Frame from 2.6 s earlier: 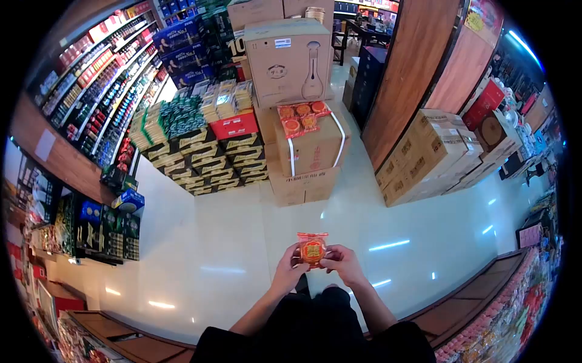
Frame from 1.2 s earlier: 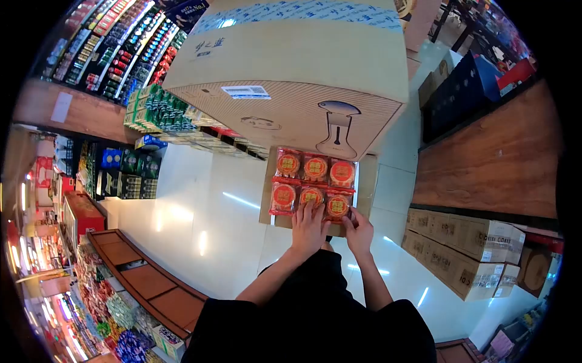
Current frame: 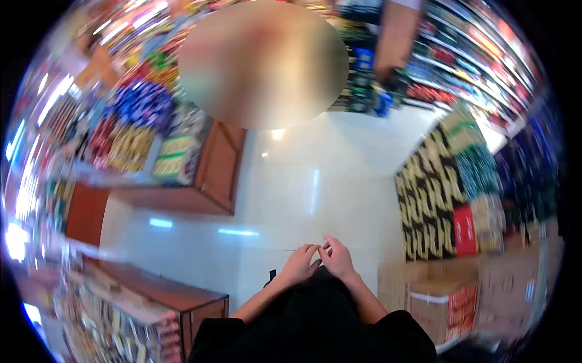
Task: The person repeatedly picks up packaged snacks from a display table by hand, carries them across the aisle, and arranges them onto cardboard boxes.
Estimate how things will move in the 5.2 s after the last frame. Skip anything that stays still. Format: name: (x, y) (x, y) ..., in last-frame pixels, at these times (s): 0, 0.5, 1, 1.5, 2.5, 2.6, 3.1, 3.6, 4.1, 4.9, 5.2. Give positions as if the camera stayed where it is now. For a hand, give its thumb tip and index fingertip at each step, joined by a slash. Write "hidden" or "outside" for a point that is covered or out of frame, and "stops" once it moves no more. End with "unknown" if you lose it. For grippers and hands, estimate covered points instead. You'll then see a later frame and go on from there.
red-wrapped round pastry: hidden hidden hidden (102, 154) (99, 157) (106, 159) (159, 217) (309, 301) (417, 331) (490, 297) (493, 294)
left hand: (319, 261)/(318, 247) (222, 231)/(215, 221) (133, 192)/(130, 189) (100, 168)/(97, 168) (100, 165)/(96, 164) (107, 167)/(105, 161) (160, 222)/(174, 214) (297, 297)/(317, 289) (398, 325)/(409, 314) (472, 292)/(474, 285) (471, 290)/(474, 284)
right hand: (324, 247)/(327, 238) (215, 222)/(211, 217) (130, 186)/(128, 183) (98, 170)/(99, 162) (104, 164)/(107, 161) (111, 167)/(114, 164) (166, 235)/(171, 234) (297, 309)/(299, 306) (394, 335)/(392, 334) (467, 302)/(470, 301) (468, 300)/(471, 301)

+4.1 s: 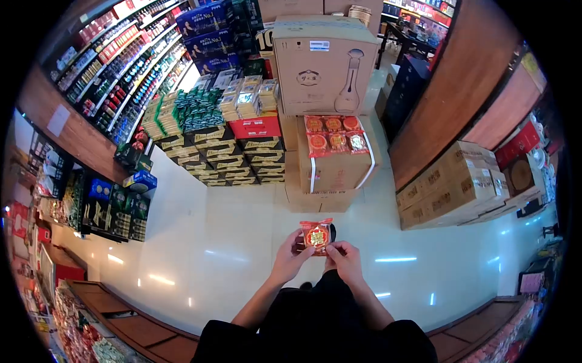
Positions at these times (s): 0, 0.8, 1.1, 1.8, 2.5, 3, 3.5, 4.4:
red-wrapped round pastry: (316, 236) (315, 124) stops
left hand: (313, 249)/(306, 231) (313, 125)/(306, 122) (311, 126)/(305, 123) (231, 261)/(224, 259) outside outside outside unknown
right hand: (329, 247)/(329, 247) (324, 130)/(325, 125) (323, 129)/(325, 122) (218, 233)/(215, 220) outside outside unknown

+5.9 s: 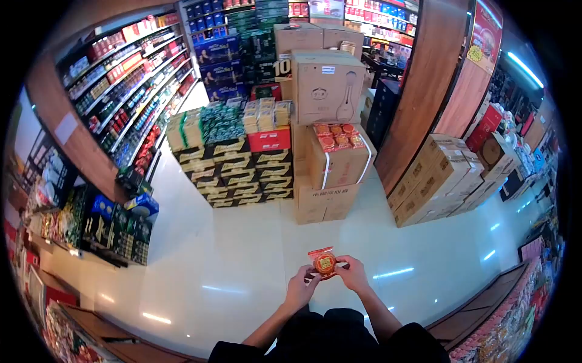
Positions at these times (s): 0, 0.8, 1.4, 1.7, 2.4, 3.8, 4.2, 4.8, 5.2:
red-wrapped round pastry: (324, 262) (343, 158) (337, 129) stops
left hand: (320, 276)/(312, 268) (342, 165)/(337, 160) (338, 132)/(332, 132) (341, 132)/(332, 131) (351, 135)/(345, 131) (317, 232)/(307, 227) (303, 320)/(286, 336) outside outside
right hand: (336, 268)/(336, 260) (353, 163)/(350, 159) (345, 130)/(344, 130) (344, 129)/(344, 127) (354, 131)/(353, 127) (310, 227)/(301, 226) (288, 333)/(280, 338) outside outside

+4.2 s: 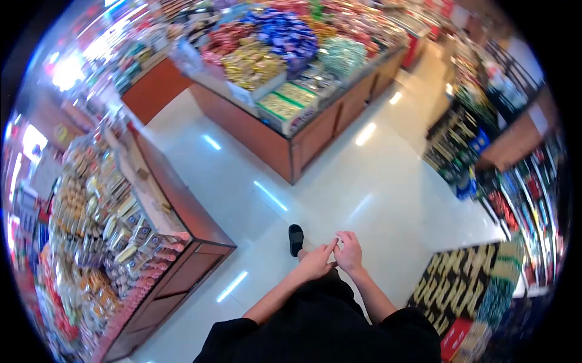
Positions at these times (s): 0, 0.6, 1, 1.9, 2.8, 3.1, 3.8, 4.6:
red-wrapped round pastry: hidden hidden hidden (211, 41) (208, 52) (225, 67) (293, 183) (379, 349)
left hand: (335, 264)/(335, 239) (227, 165)/(221, 159) (204, 128)/(202, 127) (200, 56)/(200, 51) (203, 56)/(207, 60) (219, 70)/(223, 75) (285, 175)/(285, 182) (375, 339)/(381, 340)
right hand: (336, 243)/(338, 234) (230, 147)/(229, 147) (210, 111)/(212, 111) (203, 46)/(205, 42) (204, 58)/(205, 55) (217, 74)/(219, 72) (275, 188)/(283, 195) (365, 349)/(366, 357)

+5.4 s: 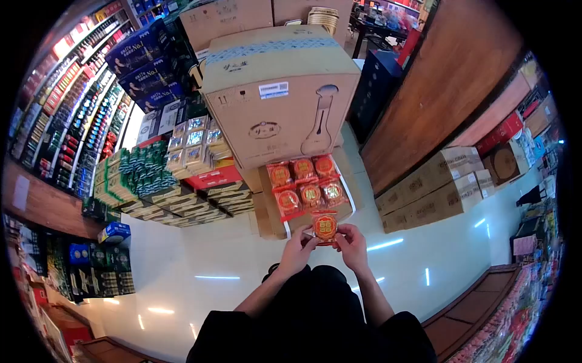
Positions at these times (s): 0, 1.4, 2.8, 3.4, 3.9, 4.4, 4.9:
red-wrapped round pastry: (325, 226) (325, 164) stops
left hand: (316, 239)/(310, 227) (325, 196)/(310, 189) outside outside outside unknown
right hand: (338, 235)/(338, 228) (337, 166)/(338, 164) outside outside outside unknown

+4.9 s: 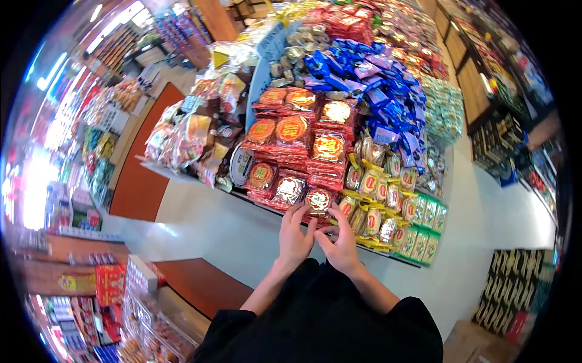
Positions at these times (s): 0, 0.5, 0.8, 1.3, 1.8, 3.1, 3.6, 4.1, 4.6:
red-wrapped round pastry: (318, 201) (337, 247) (401, 294) outside outside hidden hidden hidden hidden
left hand: (315, 221)/(307, 207) (321, 262)/(319, 253) (383, 303)/(386, 292) (443, 361)/(446, 357) outside unknown
right hand: (317, 234)/(329, 209) (343, 263)/(352, 258) (399, 313)/(405, 312) outside outside unknown

